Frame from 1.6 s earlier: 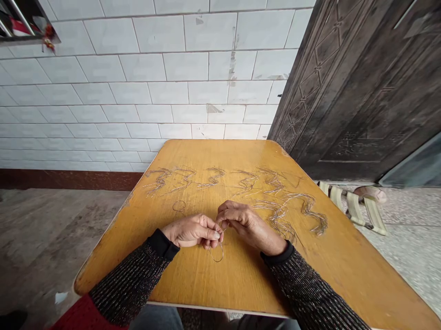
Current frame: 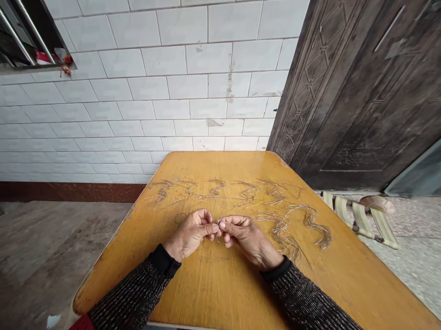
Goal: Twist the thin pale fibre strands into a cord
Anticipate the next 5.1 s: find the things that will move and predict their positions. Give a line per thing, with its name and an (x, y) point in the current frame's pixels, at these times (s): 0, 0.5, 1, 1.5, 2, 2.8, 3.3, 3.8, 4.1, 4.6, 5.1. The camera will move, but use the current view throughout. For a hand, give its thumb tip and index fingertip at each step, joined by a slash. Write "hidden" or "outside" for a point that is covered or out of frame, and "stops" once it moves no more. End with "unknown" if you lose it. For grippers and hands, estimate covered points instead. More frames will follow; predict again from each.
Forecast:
thin pale fibre strand: (218, 225) (217, 228) (218, 226) (218, 225) (214, 221) (222, 218) (219, 218) (215, 218) (216, 218) (220, 215) (217, 218)
left hand: (220, 227)/(211, 223) (221, 229)/(209, 224) (221, 230)/(210, 227) (212, 228)/(213, 217) (207, 216)/(210, 218) (211, 210)/(207, 222) (210, 209)/(207, 218) (207, 207)/(204, 216) (200, 200)/(205, 211) (221, 217)/(221, 220) (219, 217)/(218, 221)
right hand: (220, 223)/(219, 231) (218, 227)/(215, 240) (219, 225)/(218, 236) (222, 235)/(228, 241) (225, 235)/(228, 240) (225, 213)/(224, 221) (223, 216)/(221, 225) (224, 218)/(217, 225) (224, 216)/(218, 222) (225, 213)/(220, 215) (218, 221)/(208, 216)

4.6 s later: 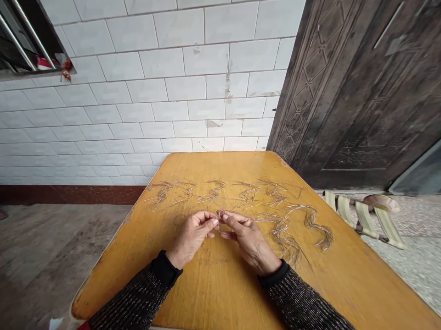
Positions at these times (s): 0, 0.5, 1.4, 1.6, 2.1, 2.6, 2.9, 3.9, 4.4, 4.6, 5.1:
thin pale fibre strand: (218, 217) (215, 220) (216, 227) (215, 225) (209, 228) (209, 229) (212, 227) (216, 237) stops
left hand: (219, 219)/(219, 222) (217, 219)/(217, 223) (218, 223)/(214, 235) (216, 219)/(214, 230) (206, 210)/(210, 212) (209, 216)/(214, 216) (214, 220)/(217, 223) (217, 243)/(211, 255) (216, 247)/(213, 257) (217, 246)/(213, 256) (213, 239)/(212, 247)
right hand: (223, 215)/(218, 217) (216, 223)/(206, 218) (225, 240)/(211, 229) (224, 237)/(213, 219) (214, 234)/(213, 238) (213, 236)/(213, 240) (212, 242)/(209, 240) (224, 218)/(221, 223) unknown

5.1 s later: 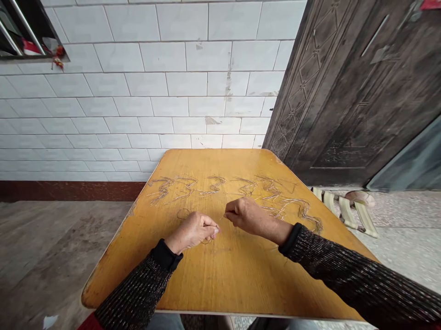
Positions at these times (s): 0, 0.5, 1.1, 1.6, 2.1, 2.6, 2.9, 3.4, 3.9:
thin pale fibre strand: (220, 226) (220, 217) (223, 215) (221, 209) (219, 210) (226, 218) (227, 219) (224, 217) (223, 205)
left hand: (218, 230)/(218, 237) (220, 218)/(220, 224) (227, 220)/(224, 218) (224, 215)/(223, 216) (223, 214)/(220, 216) (225, 216)/(227, 215) (227, 220)/(229, 219) (225, 217)/(224, 218) (222, 212)/(219, 215)
right hand: (229, 214)/(233, 223) (222, 205)/(224, 217) (226, 203)/(222, 210) (231, 205)/(223, 203) (230, 208)/(222, 204) (234, 204)/(226, 201) (232, 206)/(224, 203) (230, 205)/(224, 199) (229, 202)/(222, 201)

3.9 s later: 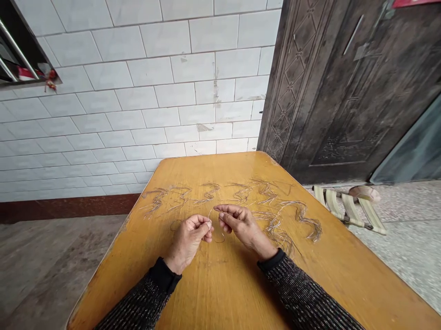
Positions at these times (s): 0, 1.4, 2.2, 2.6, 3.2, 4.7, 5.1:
thin pale fibre strand: (213, 214) (208, 223) (212, 224) (216, 237) (208, 224) stops
left hand: (212, 222)/(210, 226) (207, 218)/(204, 220) (213, 228)/(211, 227) (216, 239)/(214, 241) (210, 221)/(206, 222) (206, 217)/(203, 218) (207, 221)/(204, 220)
right hand: (218, 212)/(213, 211) (210, 223)/(207, 236) (216, 218)/(213, 217) (214, 224)/(219, 228) (209, 224)/(210, 228) (215, 219)/(216, 227) (213, 219)/(216, 228)

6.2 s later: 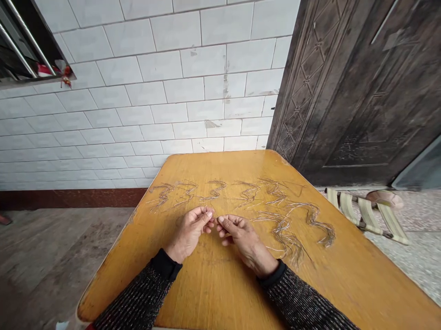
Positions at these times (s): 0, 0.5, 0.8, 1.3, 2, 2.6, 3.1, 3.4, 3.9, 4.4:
thin pale fibre strand: (215, 217) (212, 215) (213, 215) (213, 213) (214, 212) (215, 213) (210, 212) (205, 202) (211, 213) (218, 220)
left hand: (212, 213)/(213, 215) (208, 211)/(208, 211) (210, 212)/(209, 214) (210, 212)/(209, 212) (211, 212)/(210, 211) (211, 213)/(210, 211) (205, 210)/(205, 209) (204, 210)/(204, 208) (206, 214)/(206, 213) (209, 213)/(214, 217)
right hand: (219, 216)/(217, 226) (223, 213)/(215, 220) (224, 214)/(216, 219) (224, 212)/(219, 215) (225, 211)/(221, 214) (226, 211)/(222, 213) (236, 206)/(228, 204) unknown

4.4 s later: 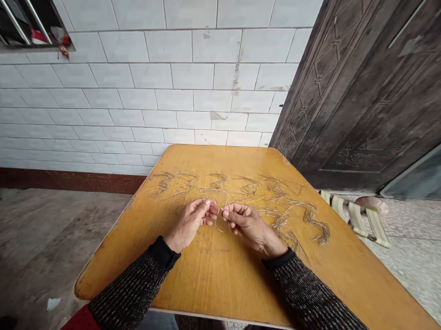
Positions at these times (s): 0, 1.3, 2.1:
left hand: (212, 203)/(216, 207) (221, 213)/(220, 214) (220, 213)/(218, 210)

